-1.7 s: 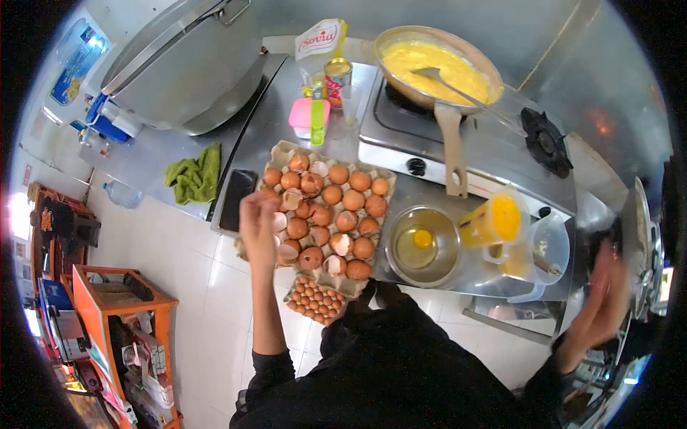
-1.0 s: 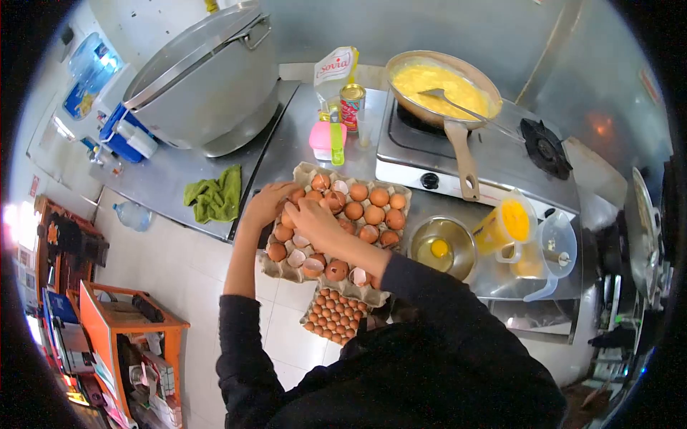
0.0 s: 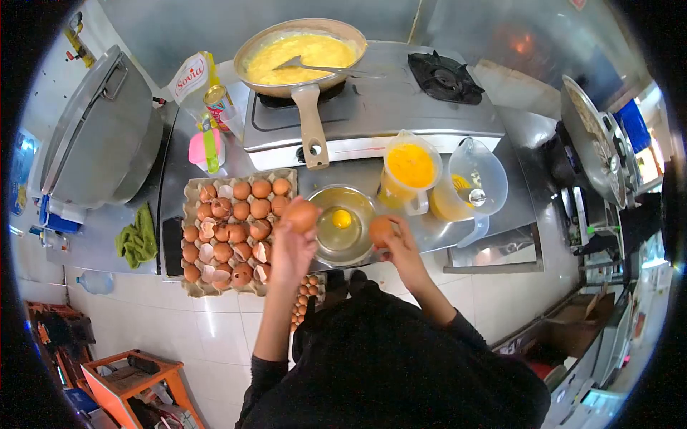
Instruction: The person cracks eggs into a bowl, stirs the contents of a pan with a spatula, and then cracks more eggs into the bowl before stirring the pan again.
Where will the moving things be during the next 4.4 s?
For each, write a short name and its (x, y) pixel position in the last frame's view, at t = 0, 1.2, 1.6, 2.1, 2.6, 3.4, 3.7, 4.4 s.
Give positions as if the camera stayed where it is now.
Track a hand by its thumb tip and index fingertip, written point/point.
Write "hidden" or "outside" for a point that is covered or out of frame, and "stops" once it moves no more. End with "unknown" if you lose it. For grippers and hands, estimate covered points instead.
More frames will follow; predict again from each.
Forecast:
brown egg: (381, 230) (339, 211) (341, 209) (340, 211) (340, 216) (270, 218) stops
brown egg: (302, 216) (319, 220) (322, 218) (321, 219) (320, 224) (223, 261) (194, 318) (259, 254)
brown egg: (191, 233) (191, 233) (191, 233) (191, 233) (191, 233) (191, 233) (186, 233) (291, 205)
left hand: (283, 220)/(304, 205) (341, 219)/(336, 207) (333, 218)/(330, 200) (338, 220)/(331, 202) (337, 230)/(330, 208) (238, 245)/(210, 229) (178, 319)/(180, 302) (237, 256)/(258, 244)
right hand: (387, 233)/(384, 217) (349, 211)/(342, 203) (344, 216)/(341, 198) (344, 222)/(340, 200) (349, 227)/(336, 205) (267, 236)/(259, 209) (181, 243)/(179, 232) (289, 195)/(277, 199)

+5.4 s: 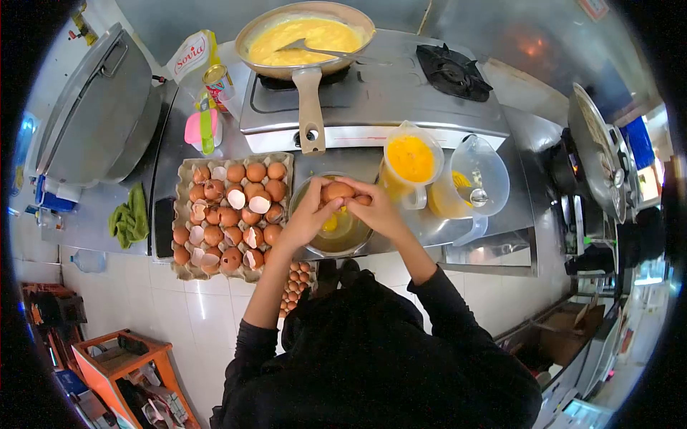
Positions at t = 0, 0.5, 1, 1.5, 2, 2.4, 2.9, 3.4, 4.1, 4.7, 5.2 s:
brown egg: (337, 193) (332, 202) (243, 213) hidden hidden hidden hidden hidden hidden hidden hidden
brown egg: (363, 199) (357, 210) (283, 223) (319, 216) (357, 216) (349, 198) (353, 202) (354, 202) (311, 211) (302, 223) (361, 216)
brown egg: (180, 235) (180, 235) (180, 235) (181, 235) (212, 218) (324, 209) (323, 200) (332, 194) (282, 196) hidden hidden
brown egg: (181, 255) (181, 255) (181, 255) (181, 255) (181, 255) (181, 255) (181, 255) (181, 255) (181, 255) (181, 256) (248, 212)
left hand: (342, 201)/(333, 188) (331, 215)/(331, 187) (247, 229)/(229, 200) (178, 244)/(177, 232) (201, 226)/(206, 215) (312, 205)/(325, 201) (327, 206)/(321, 194) (334, 205)/(328, 179) (281, 211)/(264, 188) (176, 263)/(179, 247) (251, 224)/(245, 206)
right hand: (346, 203)/(341, 183) (342, 211)/(339, 188) (259, 229)/(248, 192) (289, 219)/(281, 194) (369, 200)/(350, 200) (343, 206)/(354, 183) (335, 209)/(331, 190) (342, 204)/(340, 181) (290, 215)/(283, 178) (275, 207)/(268, 206) (372, 207)/(359, 206)

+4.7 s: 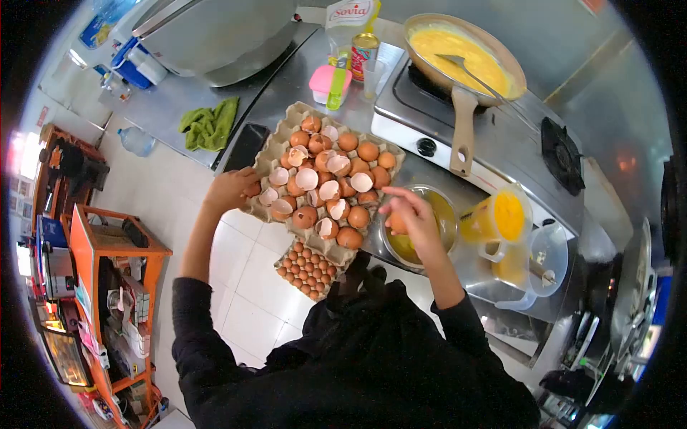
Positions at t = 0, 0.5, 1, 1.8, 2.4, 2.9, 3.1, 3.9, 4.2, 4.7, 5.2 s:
brown egg: (397, 222) (448, 241) (463, 219) (448, 220) (441, 217) (437, 214) (408, 210) hidden hidden hidden hidden
brown egg: (251, 188) (361, 186) (429, 215) (423, 216) (418, 213) (416, 212) (378, 209) (405, 214) (483, 236) (457, 233) (442, 226)
left hand: (246, 192)/(257, 178) (366, 200)/(365, 181) (429, 209)/(437, 209) (442, 226)/(442, 207) (436, 224)/(436, 206) (428, 219)/(436, 201) (400, 215)/(394, 202) (412, 229)/(401, 194) (419, 227)/(418, 196) (436, 226)/(441, 202) (437, 232)/(443, 213)
right hand: (397, 199)/(386, 192) (464, 241)/(451, 233) (454, 227)/(475, 209) (447, 231)/(453, 211) (441, 228)/(447, 206) (446, 232)/(450, 211) (410, 228)/(416, 200) (407, 229)/(415, 204) (480, 243)/(489, 224) (462, 235)/(461, 225) (445, 234)/(452, 216)

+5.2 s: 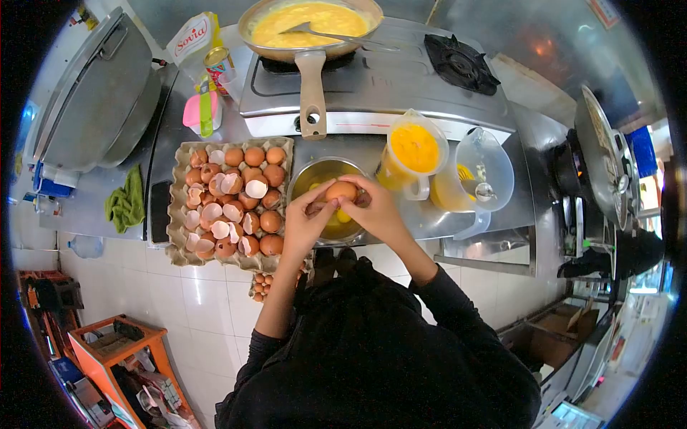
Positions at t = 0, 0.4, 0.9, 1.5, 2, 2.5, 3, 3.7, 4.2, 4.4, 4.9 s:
brown egg: (341, 193) (347, 192) (349, 191) (352, 189) (346, 190) (346, 189) (345, 183) (212, 162) hidden hidden hidden
left hand: (335, 202)/(333, 181) (340, 205)/(340, 184) (342, 203)/(344, 182) (343, 200)/(345, 177) (339, 204)/(343, 178) (338, 202)/(344, 176) (329, 200)/(334, 178) (196, 216)/(184, 196) (142, 226)/(136, 220) (135, 207)/(128, 196) (133, 214)/(130, 208)
right hand: (343, 201)/(344, 179) (345, 201)/(346, 179) (350, 198)/(349, 179) (351, 194)/(350, 175) (344, 198)/(345, 177) (346, 200)/(345, 176) (357, 199)/(347, 176) (211, 169)/(214, 150) (222, 189)/(210, 173) (286, 238)/(272, 227) (372, 226)/(373, 225)

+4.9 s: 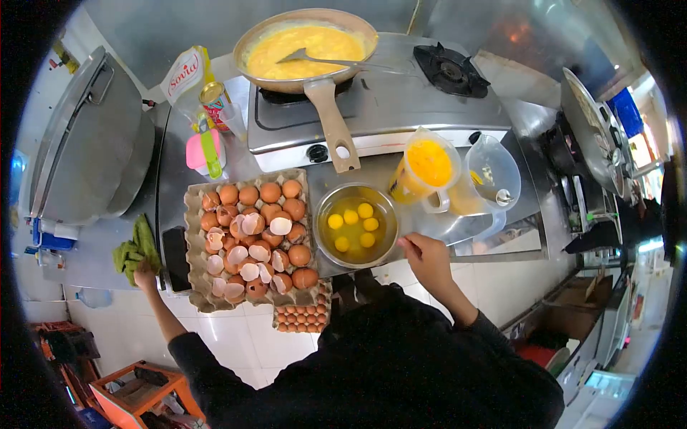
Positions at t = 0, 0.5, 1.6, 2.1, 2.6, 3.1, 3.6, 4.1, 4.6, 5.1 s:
metal slotted spatula: (331, 61) (331, 61) (348, 55) (314, 24) (373, 42) (317, 22) (367, 17) (321, 26) outside (335, 33)
left hand: (146, 264)/(142, 259) (232, 231)/(221, 204) (329, 118)/(344, 118) (332, 121)/(343, 120) (331, 118)/(346, 117) (332, 120)/(348, 120) (328, 120)/(345, 119) (327, 122)/(347, 121) stops
right hand: (405, 245)/(405, 244) (400, 89)/(386, 53) (381, 42)/(389, 42) (334, 11)/(340, 13) (419, 13)/(408, 15) (331, 8)/(334, 6) outside (348, 20)/(343, 20) outside (320, 62)/(313, 57)

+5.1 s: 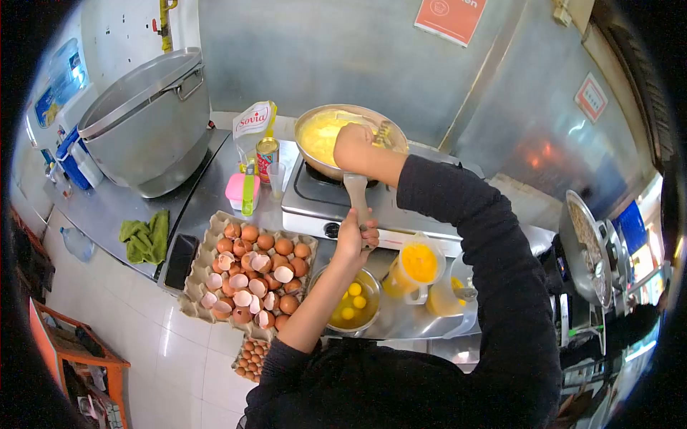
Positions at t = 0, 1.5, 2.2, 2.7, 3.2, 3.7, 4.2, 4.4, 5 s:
metal slotted spatula: (378, 137) (365, 127) (365, 141) (382, 117) (383, 143) (346, 133) (401, 130) (396, 160) (356, 124)
beige frying pan: (350, 142) (363, 141) (362, 140) (361, 138) (362, 137) (370, 140) stops
right hand: (360, 160)/(356, 154) (381, 120)/(378, 115) (384, 142)/(380, 142) (405, 103)/(404, 106) (419, 128)/(418, 138) (357, 141)/(356, 140) (443, 122)/(432, 125) (429, 151)/(418, 156) (376, 139)/(378, 137)

